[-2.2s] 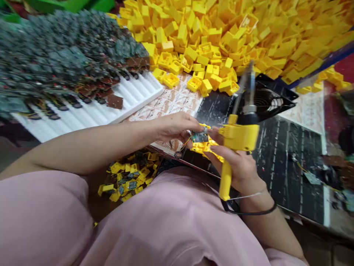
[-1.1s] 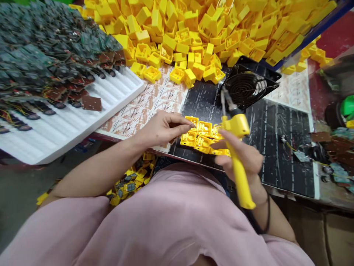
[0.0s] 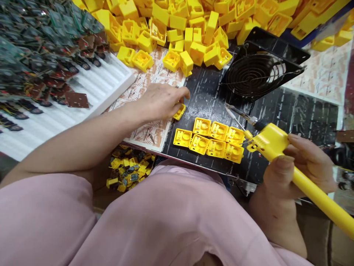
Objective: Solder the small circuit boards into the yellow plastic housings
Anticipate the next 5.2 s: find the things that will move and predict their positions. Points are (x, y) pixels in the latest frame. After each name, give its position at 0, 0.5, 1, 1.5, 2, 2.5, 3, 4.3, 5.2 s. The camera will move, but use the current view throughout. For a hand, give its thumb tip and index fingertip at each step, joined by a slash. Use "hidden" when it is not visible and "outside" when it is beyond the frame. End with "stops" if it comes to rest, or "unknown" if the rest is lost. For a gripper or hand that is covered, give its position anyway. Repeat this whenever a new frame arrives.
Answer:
yellow soldering gun: (274, 146) (259, 144) (251, 144) (233, 140) (211, 140) (216, 139) (214, 142) (225, 145) (216, 145)
yellow plastic housing: (179, 112) (182, 125) stops
left hand: (178, 109)/(185, 104) (172, 115)/(175, 107) (174, 109)/(175, 113) (172, 119)/(173, 121) (173, 118)/(172, 121) (174, 118)/(169, 120) (173, 118)/(170, 120) (172, 122)/(172, 127) (174, 123)/(169, 129)
right hand: (270, 155)/(296, 139) (253, 149)/(277, 136) (246, 149)/(268, 136) (232, 148)/(247, 128) (207, 148)/(218, 150) (210, 147)/(218, 153) (209, 148)/(216, 155) (224, 152)/(233, 152) (213, 158)/(219, 159)

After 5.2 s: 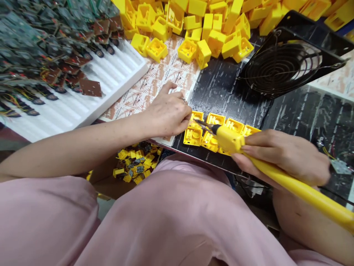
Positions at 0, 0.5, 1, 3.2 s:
yellow soldering gun: (232, 142) hidden hidden (247, 161)
small circuit board with wires: (91, 88) (91, 88) (49, 31) hidden
left hand: (185, 117)/(179, 123) (179, 110)/(181, 106) (51, 20)/(48, 24) (182, 127)/(182, 127)

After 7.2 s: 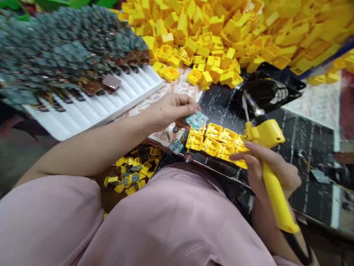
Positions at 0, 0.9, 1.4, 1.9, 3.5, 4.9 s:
yellow soldering gun: (265, 139) (274, 147) (280, 159) (243, 154) hidden (249, 148)
left hand: (204, 108)/(197, 116) (228, 133)/(226, 136) (202, 128)/(199, 129) (202, 128)/(198, 129) (205, 126)/(201, 129) (208, 123)/(205, 126)
right hand: (237, 154)/(241, 142) (240, 158)/(245, 153) (283, 168)/(303, 152) (235, 161)/(243, 162) unknown

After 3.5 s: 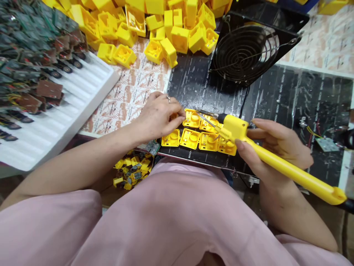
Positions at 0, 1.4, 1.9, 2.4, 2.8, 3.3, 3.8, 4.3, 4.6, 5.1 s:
yellow soldering gun: hidden (232, 134) (240, 135) (252, 137) (270, 139) (239, 131) (260, 131) (311, 160) (308, 165) (224, 170)
small circuit board with wires: (49, 89) (49, 89) (49, 89) outside (194, 124) (204, 144) (214, 143) (172, 143) (153, 149) hidden
left hand: (180, 116)/(180, 119) (184, 111)/(184, 114) (120, 93)/(134, 97) outside (199, 111)/(193, 120) (210, 135)/(212, 132) (226, 128)/(227, 128) (176, 130)/(174, 132) (172, 133)/(170, 134) (176, 137)/(172, 140)

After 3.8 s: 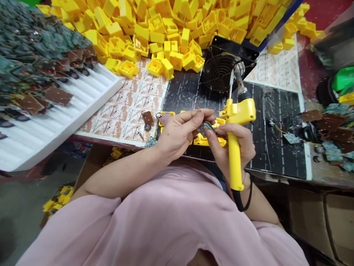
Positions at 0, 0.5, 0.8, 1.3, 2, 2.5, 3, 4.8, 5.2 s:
yellow soldering gun: (238, 115) (273, 135) (275, 144) (217, 157) (220, 154) (223, 153) (227, 149) hidden hidden
small circuit board with wires: (207, 128) (171, 137) (153, 144) hidden hidden hidden hidden (167, 137) (167, 137)
small circuit board with wires: (58, 96) (58, 96) (58, 96) (58, 96) (58, 96) (58, 96) (58, 96) (58, 97) (117, 76)
left hand: (215, 114)/(216, 118) (174, 125)/(172, 129) (170, 129)/(168, 132) (173, 135)/(169, 139) (175, 134)/(170, 139) (175, 134)/(169, 138) (175, 131)/(172, 136) (59, 83)/(65, 95) (116, 73)/(122, 74)
right hand: (207, 132)/(217, 130) (280, 163)/(299, 125) (304, 151)/(285, 133) (216, 165)/(223, 164) (217, 165)/(222, 167) (223, 161)/(225, 165) (225, 159)/(232, 152) unknown

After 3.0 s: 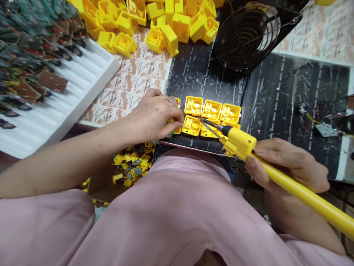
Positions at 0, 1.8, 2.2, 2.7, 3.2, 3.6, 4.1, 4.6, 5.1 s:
yellow soldering gun: (242, 145) hidden hidden (308, 97) (349, 96) (320, 104) (325, 111) (298, 107) (275, 101)
small circuit board with wires: (53, 82) (41, 82) (88, 47) (250, 116) (259, 115) (260, 116) (251, 121) (241, 120) (177, 119)
left hand: (179, 119)/(176, 125) (47, 65)/(60, 80) (99, 44)/(111, 48) (227, 106)/(230, 112) (230, 127)/(240, 107) (221, 121)/(238, 124) (240, 116)/(244, 107) (242, 120)/(251, 98) (213, 96)/(207, 97)

